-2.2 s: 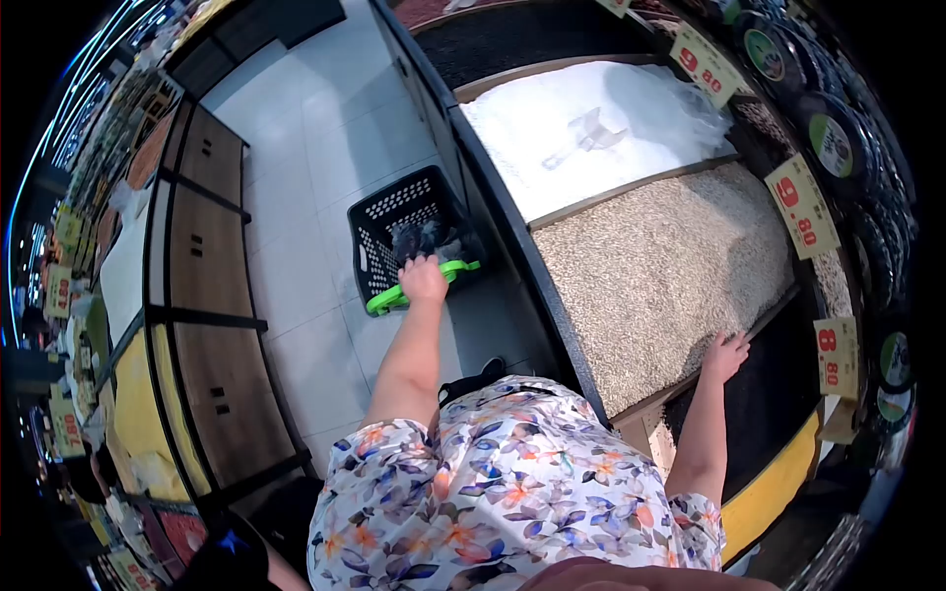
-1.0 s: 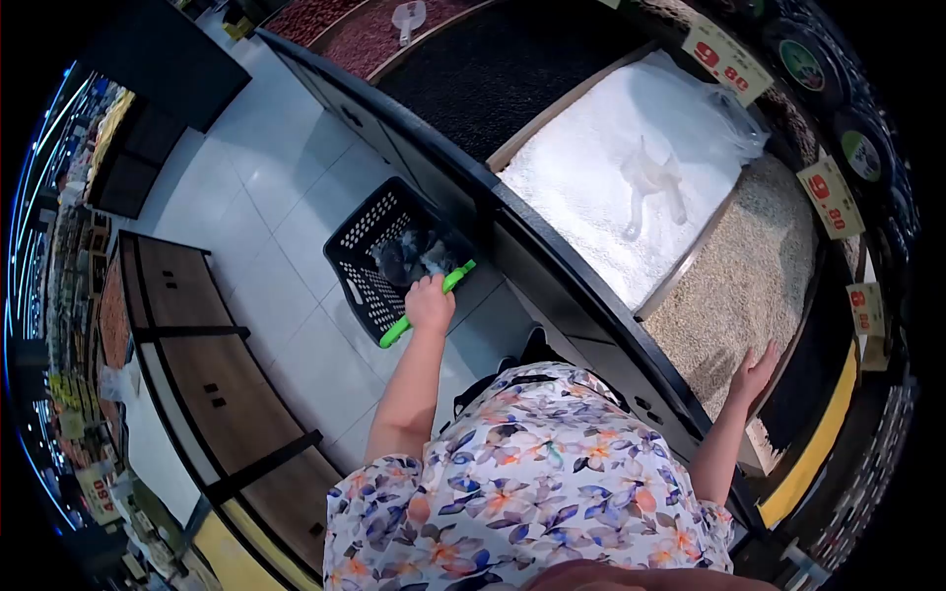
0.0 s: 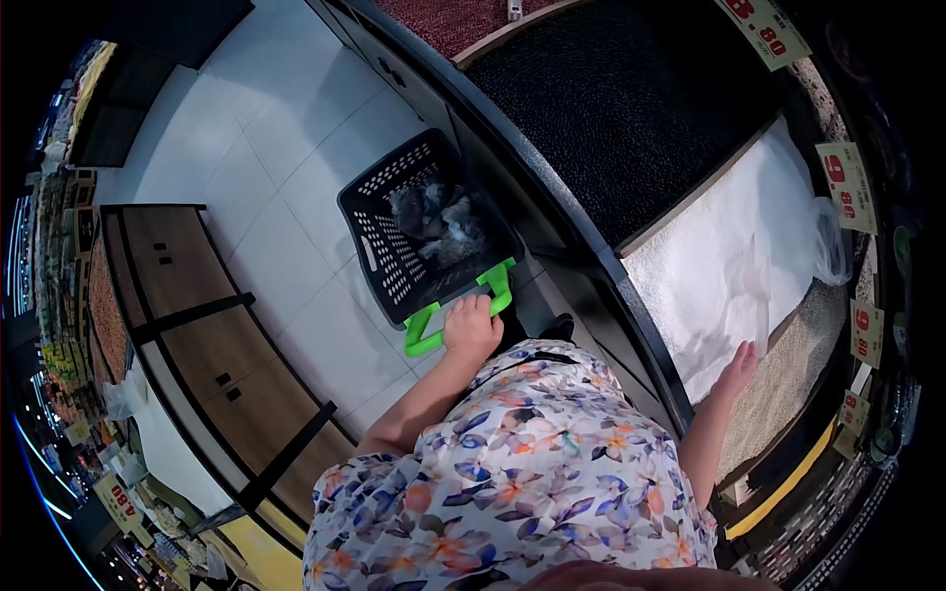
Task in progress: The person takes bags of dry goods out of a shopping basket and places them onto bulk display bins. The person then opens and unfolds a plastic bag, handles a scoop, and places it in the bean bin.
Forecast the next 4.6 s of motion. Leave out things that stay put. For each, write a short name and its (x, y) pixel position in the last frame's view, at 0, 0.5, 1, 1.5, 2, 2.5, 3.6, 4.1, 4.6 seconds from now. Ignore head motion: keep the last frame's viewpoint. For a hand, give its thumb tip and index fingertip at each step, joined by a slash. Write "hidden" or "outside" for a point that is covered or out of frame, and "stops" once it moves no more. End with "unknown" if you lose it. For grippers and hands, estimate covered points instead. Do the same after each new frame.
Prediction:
black shopping basket with green handle: (429, 229) (459, 240) (450, 233) (441, 230) (441, 227) (439, 221) (435, 226) (427, 228) (424, 227)
clear plastic scoop: (754, 293) (761, 302) (785, 315) (751, 324) (739, 313) (737, 313) (738, 309) (735, 301) (733, 297)
left hand: (494, 313)/(486, 304) (503, 313)/(494, 299) (470, 295)/(463, 284) (461, 289)/(455, 282) stops
right hand: (743, 341)/(750, 339) (774, 335)/(766, 331) (796, 320)/(804, 318) (786, 361)/(785, 348) (766, 352)/(759, 338) (753, 353)/(744, 340) (740, 353)/(738, 343) (739, 346)/(734, 336) (737, 342)/(730, 332)

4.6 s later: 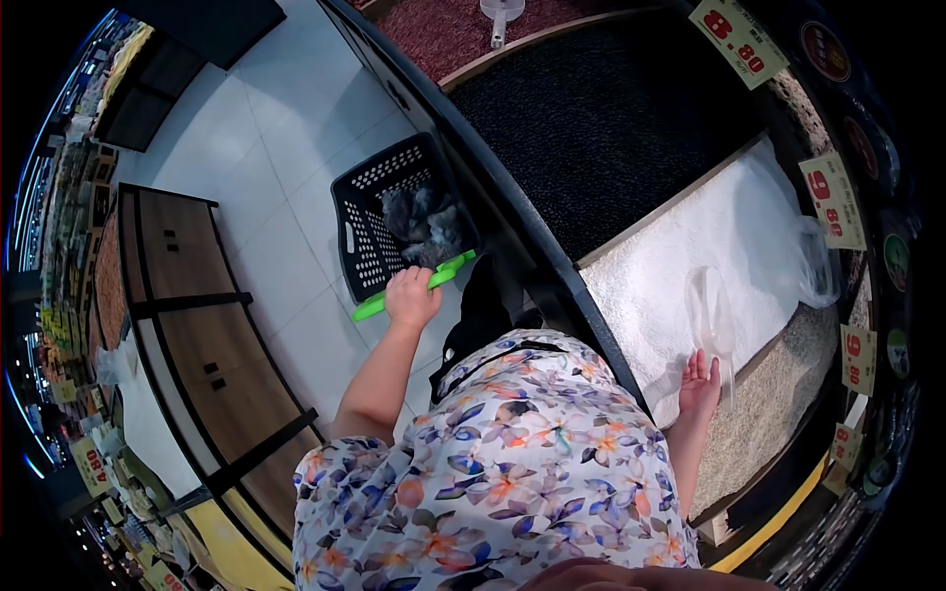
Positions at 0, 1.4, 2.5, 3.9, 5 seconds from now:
black shopping basket with green handle: (404, 219) (403, 213) (409, 210) (448, 242) (450, 241)
clear plastic scoop: (714, 313) (713, 314) (714, 315) (756, 355) (726, 351)
right hand: (716, 359)/(710, 349) (717, 354)/(704, 346) (718, 354)/(707, 346) (766, 376)/(763, 372) (802, 317)/(822, 312)

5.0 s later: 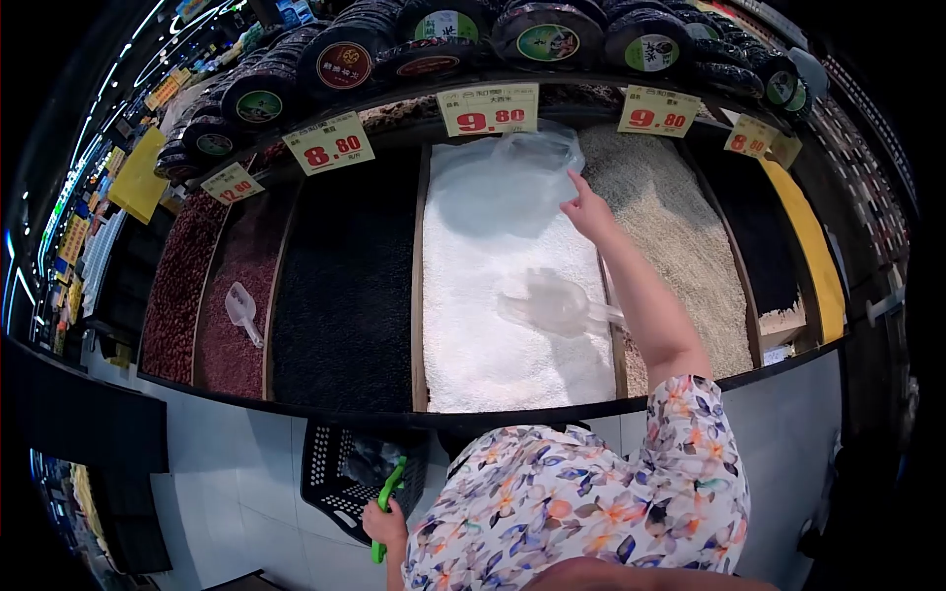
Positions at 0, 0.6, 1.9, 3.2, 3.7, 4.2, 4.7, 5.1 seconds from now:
black shopping basket with green handle: (362, 473) (329, 485) (304, 494) (335, 489) (333, 489) (303, 502) (298, 509) (294, 510)
left hand: (389, 496)/(379, 504) (383, 499)/(373, 503) (369, 511)/(362, 510) (361, 566)/(356, 559) (348, 561)/(342, 554) (339, 557)/(331, 555) (331, 575)/(323, 574) (307, 580)/(302, 578)
right hand: (562, 204)/(569, 171) (550, 191)/(558, 169) (353, 439)/(339, 437) (364, 435)/(360, 428) (363, 431)/(358, 426) (357, 428)/(348, 425) (362, 431)/(351, 429) (369, 432)/(359, 426)

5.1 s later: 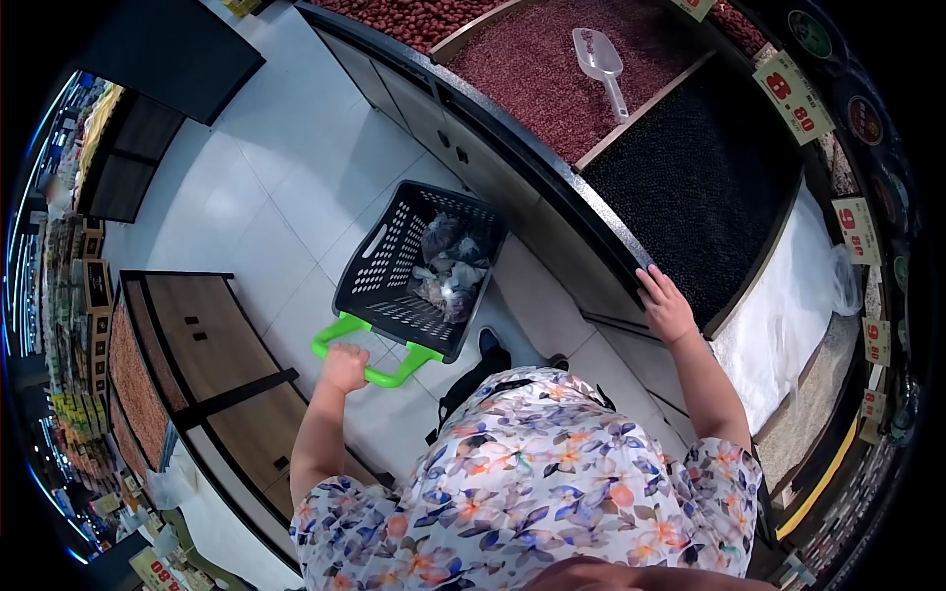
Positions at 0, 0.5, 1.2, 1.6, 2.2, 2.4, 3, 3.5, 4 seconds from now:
right hand: (649, 303)/(642, 287) (651, 295)/(644, 284) outside outside outside outside outside outside (568, 204)/(573, 215)

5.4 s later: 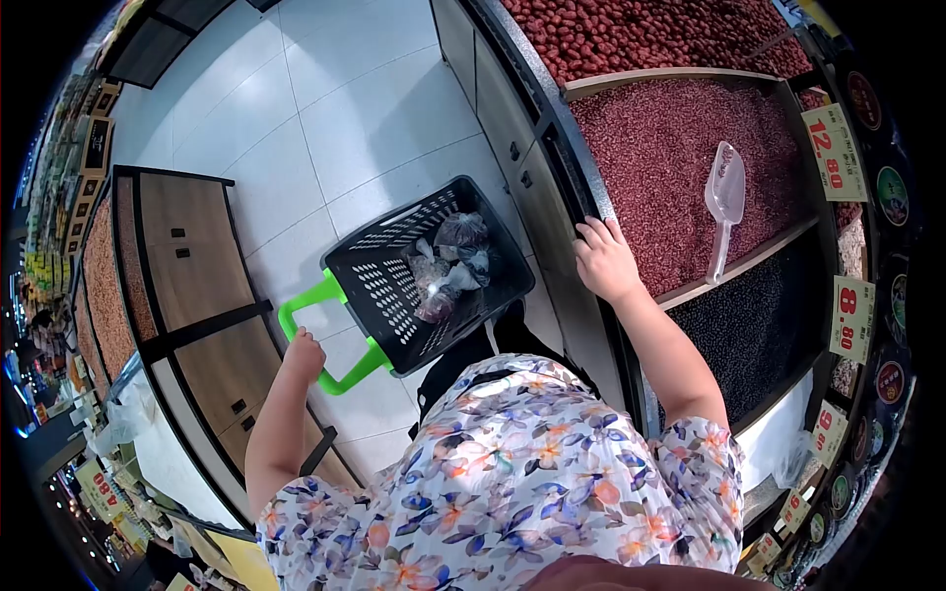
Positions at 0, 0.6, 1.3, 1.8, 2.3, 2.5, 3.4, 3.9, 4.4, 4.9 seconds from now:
left hand: (312, 360)/(309, 359) (300, 343)/(299, 342) (299, 343)/(298, 340) (300, 344)/(299, 340) (300, 340)/(299, 337) stops
right hand: (582, 251)/(581, 241) (583, 250)/(585, 246) (571, 372)/(558, 355) (562, 582)/outside (533, 589)/outside outside (601, 362)/(608, 381) (580, 411)/(580, 411) (587, 417)/(589, 419) (594, 408)/(599, 410)

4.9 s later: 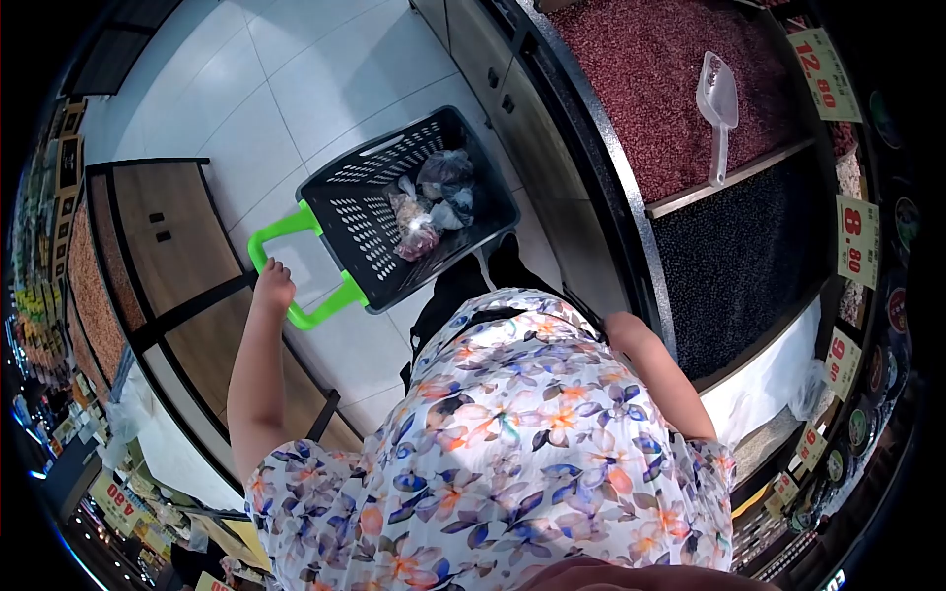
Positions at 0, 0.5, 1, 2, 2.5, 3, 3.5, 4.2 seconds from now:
plastic bag of dark beans: (445, 170) (445, 170) (445, 170) (445, 170) (454, 167) (472, 186) (447, 189) (466, 205)
left hand: (284, 284)/(282, 284) (284, 284)/(282, 283) (291, 286)/(284, 281) (438, 191)/(432, 185) (447, 172)/(453, 164) (462, 168)/(463, 166) (457, 194)/(452, 194) (469, 212)/(467, 215)
right hand: (604, 329)/(608, 332) (599, 231)/(595, 221) (590, 179)/(590, 173) (591, 180)/(582, 168) (586, 177)/(579, 173) (589, 183)/(583, 184) (588, 181)/(582, 179) (585, 180)/(577, 167)

